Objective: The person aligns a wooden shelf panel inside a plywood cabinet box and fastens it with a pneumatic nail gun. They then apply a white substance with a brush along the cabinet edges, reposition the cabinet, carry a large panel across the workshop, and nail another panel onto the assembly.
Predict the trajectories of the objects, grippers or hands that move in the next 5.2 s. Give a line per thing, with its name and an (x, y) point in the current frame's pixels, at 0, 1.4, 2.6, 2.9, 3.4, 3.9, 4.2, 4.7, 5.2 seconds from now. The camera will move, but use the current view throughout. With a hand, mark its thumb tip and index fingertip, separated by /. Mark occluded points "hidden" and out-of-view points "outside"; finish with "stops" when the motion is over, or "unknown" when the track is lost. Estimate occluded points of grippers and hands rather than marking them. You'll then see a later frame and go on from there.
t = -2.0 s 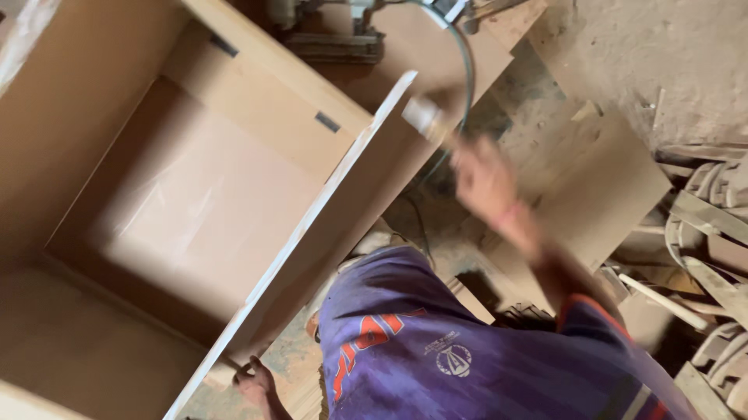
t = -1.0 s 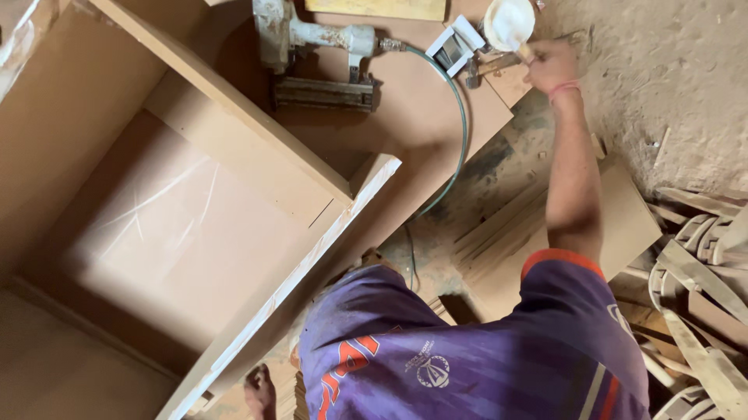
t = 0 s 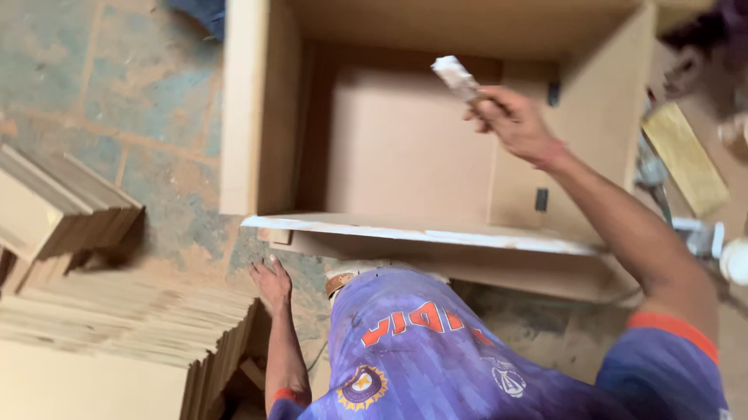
wooden-handled glue brush: (467, 91) (306, 152) (299, 144) (288, 20) (292, 9) (306, 15) outside (309, 53) (310, 169)
left hand: (274, 253)/(258, 252) (279, 205)/(263, 197) (279, 214)/(263, 208) (282, 213)/(262, 206) (285, 212)/(265, 206) (288, 211)/(262, 204) (284, 209)/(262, 203) stops
right hand: (482, 107)/(470, 95) (322, 154)/(301, 145) (319, 130)/(302, 132) (305, 44)/(290, 14) (314, 24)/outside (325, 27)/(305, 1) (319, 4)/outside (326, 48)/(303, 32) (328, 154)/(306, 150)

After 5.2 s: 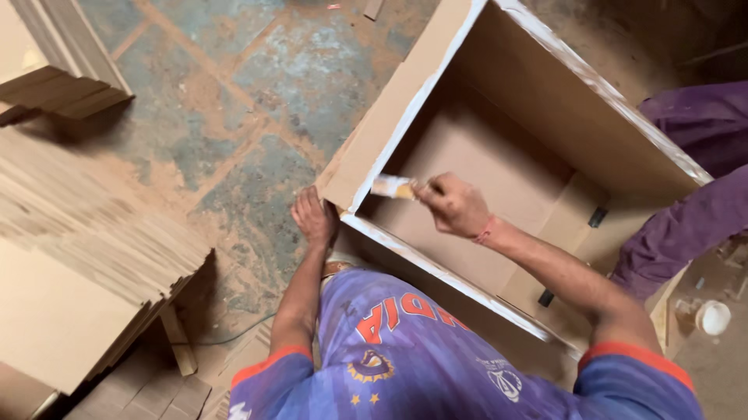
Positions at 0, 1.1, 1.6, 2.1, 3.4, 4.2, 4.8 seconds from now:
wooden-handled glue brush: (406, 190) (472, 162) outside outside stops
left hand: (329, 194)/(312, 179) (331, 201)/(319, 197) (344, 216)/(320, 209) (378, 317)/(362, 307) (405, 311)/(395, 304) (387, 304)/(380, 296) outside/(378, 416)
right hand: (428, 186)/(415, 174) (474, 180)/(473, 163) outside outside/(639, 414) (473, 411)/(469, 415) outside/(335, 419) outside

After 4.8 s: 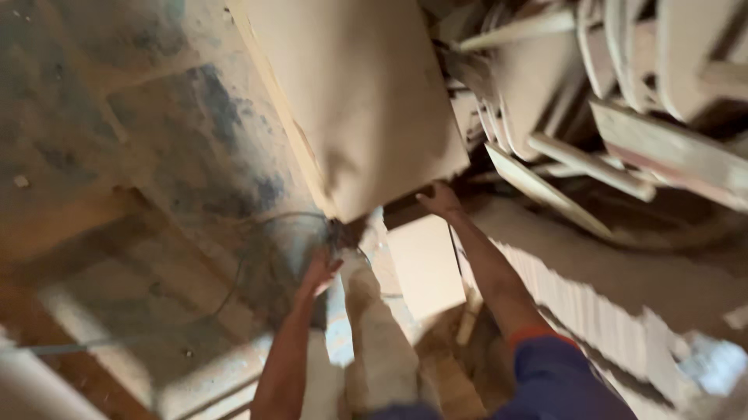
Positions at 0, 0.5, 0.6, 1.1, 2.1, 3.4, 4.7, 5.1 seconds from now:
large rectangular MDF panel: (356, 93) (345, 97) (348, 100) (302, 130) (295, 241) (323, 217) (142, 292) outside
left hand: (347, 254)/(326, 236) (339, 188)/(308, 194) (323, 183)/(299, 187) (260, 279)/(238, 286) outside outside outside outside
right hand: (410, 194)/(429, 174) (412, 159)/(451, 145) (398, 170)/(438, 158) (351, 226)/(378, 216) (376, 183)/(364, 176) (334, 291)/(333, 286) outside outside

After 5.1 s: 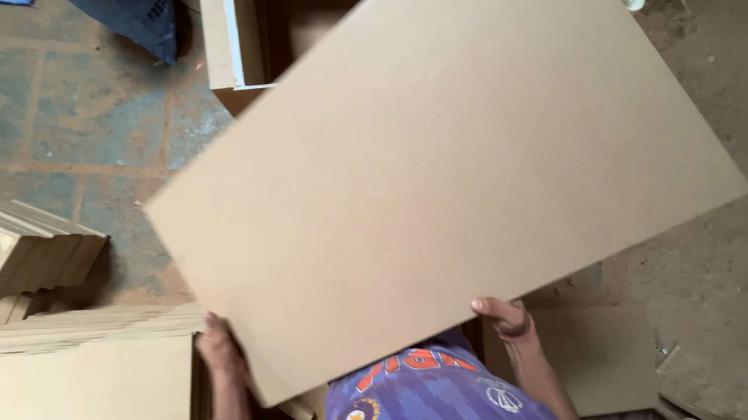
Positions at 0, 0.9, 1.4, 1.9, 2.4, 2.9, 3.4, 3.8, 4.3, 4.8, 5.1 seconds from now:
large rectangular MDF panel: (438, 169) outside outside outside (378, 12) (383, 6) (384, 3) outside outside (387, 5) (387, 4)
left hand: (207, 313)/(222, 329) (172, 57)/(182, 106) (173, 24)/(182, 39) (220, 12)/(217, 25) (194, 38)/(180, 39) (226, 116)/(200, 104) (213, 110)/(182, 106) (216, 108)/(188, 106) (216, 119)/(185, 105) (211, 125)/(191, 113) (206, 131)/(193, 121)
right hand: (494, 294)/(488, 283) (694, 30)/(643, 26) (593, 29)/(580, 34) (573, 24)/(565, 33) (563, 41)/(556, 42) (578, 82)/(580, 78) (573, 76)/(575, 73) (575, 69)/(577, 66) (571, 82)/(572, 69) (571, 69)/(566, 69) (571, 70)/(565, 69)

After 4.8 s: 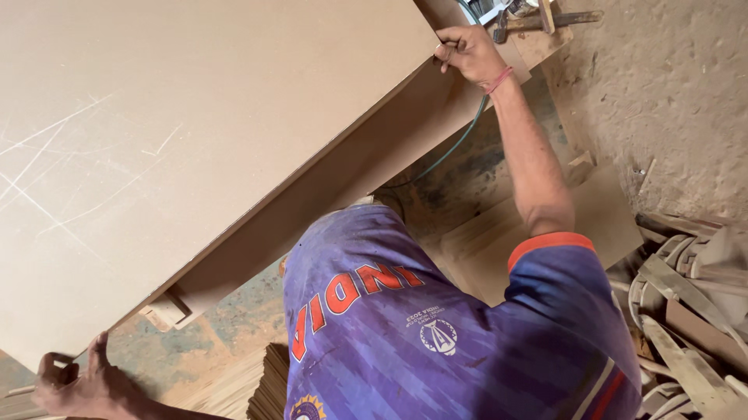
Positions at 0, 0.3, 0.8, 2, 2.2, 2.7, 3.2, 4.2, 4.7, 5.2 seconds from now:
large rectangular MDF panel: (169, 117) (168, 112) (175, 115) (235, 98) (241, 114) (273, 125) (273, 124) (288, 102) (271, 94) (239, 114)
left hand: (101, 345)/(71, 356) (102, 350)/(81, 360) (102, 344)/(58, 355) (130, 262)/(98, 269) (337, 153)/(305, 129) (399, 88)/(373, 69) (400, 90)/(373, 73) (392, 99)/(392, 83) (394, 96)/(392, 82) (399, 106)/(381, 87)
right hand: (434, 50)/(428, 44) (433, 52)/(427, 42) (445, 33)/(431, 41) (430, 69)/(428, 55) (423, 23)/(423, 46) (404, 35)/(424, 51) (407, 36)/(423, 53) unknown

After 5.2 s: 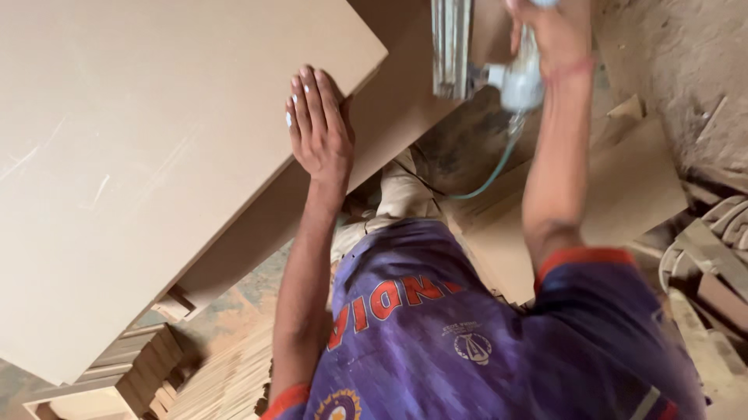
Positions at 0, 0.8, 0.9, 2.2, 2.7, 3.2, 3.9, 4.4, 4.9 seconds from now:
large rectangular MDF panel: (140, 134) (155, 171) (151, 171) (150, 175) (126, 190) (105, 211) (131, 215) (100, 232) (69, 242)
grey pneumatic nail gun with hose: hidden (408, 123) (409, 122) (414, 132) (441, 142) (386, 166) (379, 180) (364, 189) (336, 215)
left hand: (343, 92)/(317, 72) (325, 82)/(304, 53) (327, 80)/(303, 54) (328, 83)/(308, 56) (290, 126)/(267, 101) (276, 147)/(246, 126) (278, 158)/(246, 139) (251, 170)/(245, 138) (234, 208)/(208, 159)

